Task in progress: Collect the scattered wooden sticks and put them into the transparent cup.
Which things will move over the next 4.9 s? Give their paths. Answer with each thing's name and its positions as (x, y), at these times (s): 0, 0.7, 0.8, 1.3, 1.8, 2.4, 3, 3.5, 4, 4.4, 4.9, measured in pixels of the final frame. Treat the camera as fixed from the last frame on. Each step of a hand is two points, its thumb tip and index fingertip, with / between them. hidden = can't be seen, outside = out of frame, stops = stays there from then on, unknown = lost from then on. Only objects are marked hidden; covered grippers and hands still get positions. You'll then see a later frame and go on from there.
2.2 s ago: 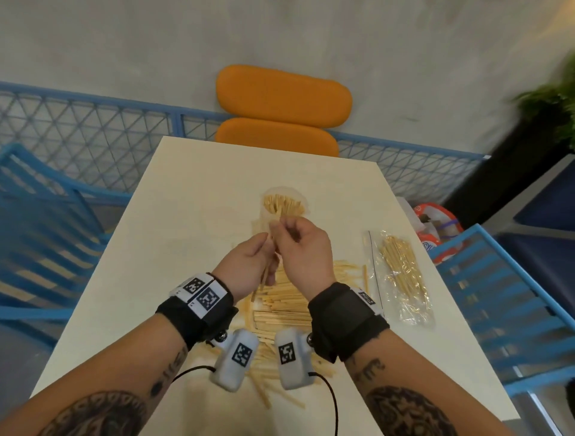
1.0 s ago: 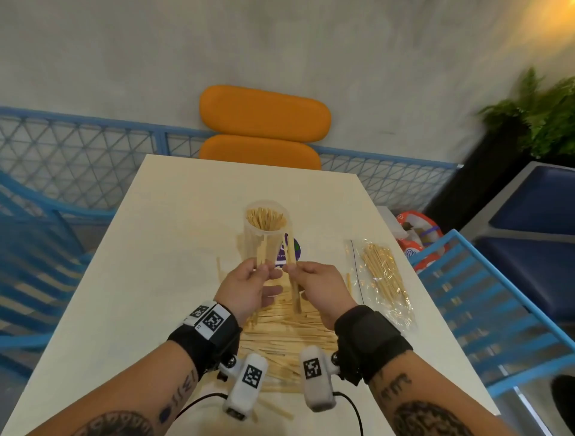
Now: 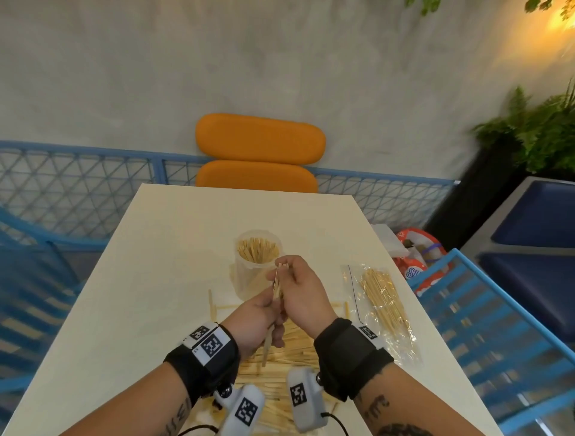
bunch of wooden sticks: (272, 315) (248, 257) (250, 246) (252, 250) (242, 215) (261, 250) hidden hidden hidden hidden hidden
left hand: (282, 303)/(291, 303) (250, 245)/(260, 246) (250, 234)/(260, 235) (246, 228)/(253, 209) (232, 196)/(239, 183) (247, 248)/(257, 258) (207, 252)/(220, 249) (195, 332)/(224, 310) (189, 338)/(207, 336) (195, 313)/(208, 320) (187, 306)/(197, 306)
right hand: (284, 266)/(276, 263) (279, 281)/(277, 270) (262, 285)/(261, 274) (262, 271)/(259, 282) (281, 243)/(278, 230) (291, 258)/(283, 235) (288, 297)/(282, 288) (244, 324)/(238, 314) (244, 328)/(239, 319) (263, 327)/(253, 321) (206, 347)/(218, 344)

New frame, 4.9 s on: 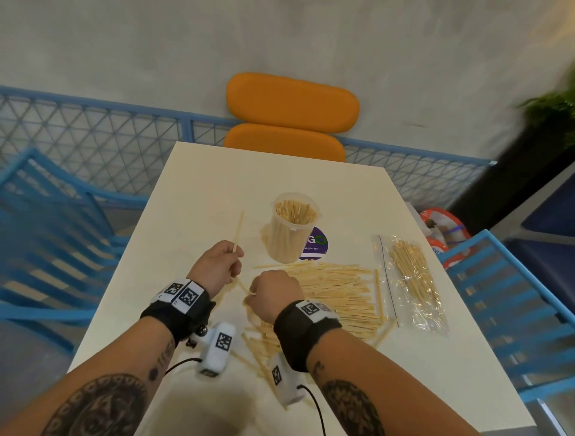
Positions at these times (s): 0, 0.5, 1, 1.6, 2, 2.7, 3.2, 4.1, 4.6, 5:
bunch of wooden sticks: (235, 247) (216, 270) (227, 293) (213, 293) (230, 280) (240, 302) (233, 309) (271, 305) (257, 297) (252, 294)
left hand: (231, 257)/(241, 258) (217, 273)/(224, 280) (227, 287)/(237, 292) (214, 286)/(225, 290) (229, 272)/(241, 278) (242, 284)/(252, 287) (235, 295)/(244, 299) (277, 282)/(286, 290) (261, 277)/(271, 284) (255, 275)/(263, 281)
right hand: (247, 295)/(257, 295) (243, 289)/(256, 295) (243, 345)/(257, 345) (261, 331)/(263, 335) (281, 274)/(282, 277) (264, 308)/(279, 323) (270, 368)/(281, 365) (298, 274)/(313, 281) (298, 337)/(304, 321) (311, 308)/(313, 314)

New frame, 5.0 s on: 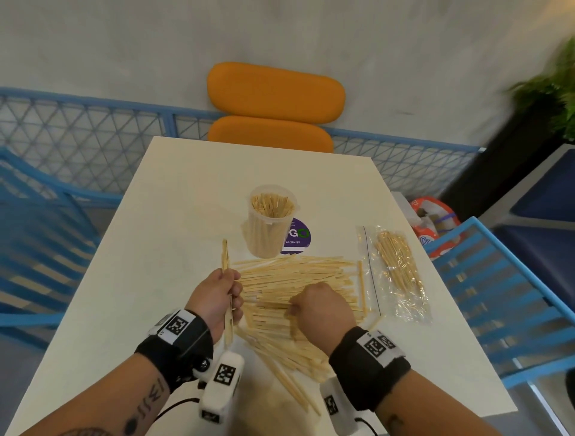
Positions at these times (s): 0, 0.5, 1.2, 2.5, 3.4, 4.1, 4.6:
bunch of wooden sticks: (227, 292) (245, 276) (269, 255) (285, 236) (280, 214) (285, 204) hidden
left hand: (230, 272)/(239, 278) (250, 256)/(258, 263) (265, 235)/(280, 241) (281, 207)/(291, 218) (276, 201)/(285, 183) (277, 195)/(284, 196) (280, 215)/(292, 207)
right hand: (290, 304)/(293, 310) (312, 268)/(323, 285) (284, 252)/(275, 258) (292, 267)/(286, 276) (288, 236)/(286, 245) (288, 233)/(291, 198) (287, 244)/(288, 203)

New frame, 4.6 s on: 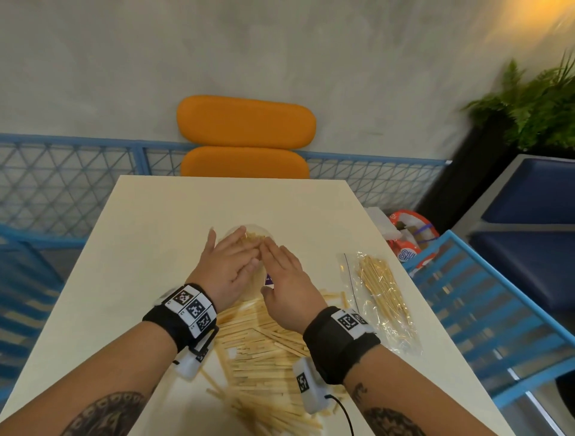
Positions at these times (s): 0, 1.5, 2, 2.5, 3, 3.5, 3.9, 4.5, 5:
bunch of wooden sticks: hidden (263, 359) (217, 369) (243, 354) (226, 356) (214, 354) (263, 317) (268, 338) (238, 279)
left hand: (254, 259)/(267, 247) (265, 326)/(275, 336) (212, 334)/(229, 337) (239, 318)/(255, 316) (218, 328)/(232, 330) (210, 326)/(227, 328) (260, 301)/(278, 301) (279, 315)/(285, 329) (237, 263)/(246, 253)
right hand: (264, 288)/(263, 243) (267, 371)/(265, 380) (295, 339)/(293, 343) (286, 316)/(286, 324) (288, 348)/(289, 331) (292, 321)/(293, 328) (259, 300)/(267, 297) (273, 275)/(261, 269) (267, 305)/(249, 324)

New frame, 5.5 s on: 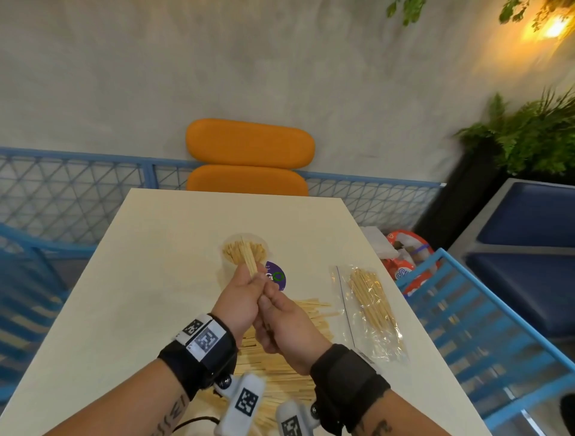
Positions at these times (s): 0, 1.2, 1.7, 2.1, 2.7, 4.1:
bunch of wooden sticks: (254, 274) (247, 252) (239, 245) (246, 248) hidden hidden
left hand: (261, 272)/(267, 271) (239, 231)/(249, 210) (235, 226)/(247, 209) (247, 256)/(261, 261) (199, 301)/(211, 295) (244, 330)/(259, 326)
right hand: (260, 296)/(250, 282) (266, 275)/(260, 267) (253, 275)/(260, 249) (262, 278)/(259, 245) outside/(257, 415) (263, 361)/(276, 365)

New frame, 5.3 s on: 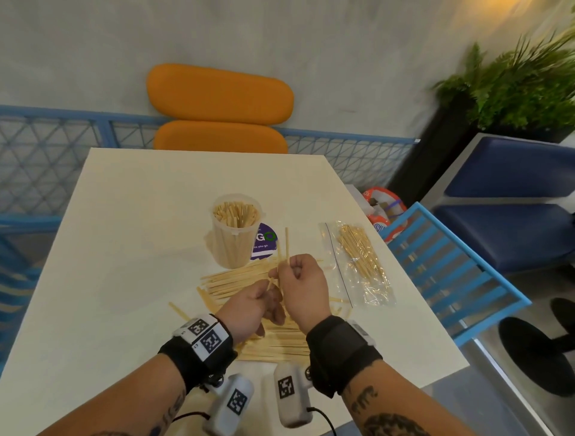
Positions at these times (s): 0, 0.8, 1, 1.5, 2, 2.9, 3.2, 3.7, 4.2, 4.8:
bunch of wooden sticks: (272, 292) (264, 299) (236, 283) (216, 287) (250, 279) (256, 253) (252, 243) (247, 223) (227, 183) (232, 197)
left hand: (271, 294)/(281, 299) (263, 271)/(279, 274) (234, 256)/(249, 260) (215, 260)/(229, 260) (251, 252)/(264, 246) (254, 233)/(231, 195) (255, 231)/(246, 204) (253, 227)/(261, 219) (224, 171)/(210, 131) (230, 184)/(231, 157)
right hand: (287, 263)/(285, 266) (264, 284)/(261, 278) (275, 293)/(276, 285) (287, 303)/(288, 305) (274, 277)/(271, 289) (263, 282)/(265, 294) (267, 257)/(266, 280) (258, 235)/(247, 243) (243, 235)/(255, 195) (245, 236)/(254, 197)

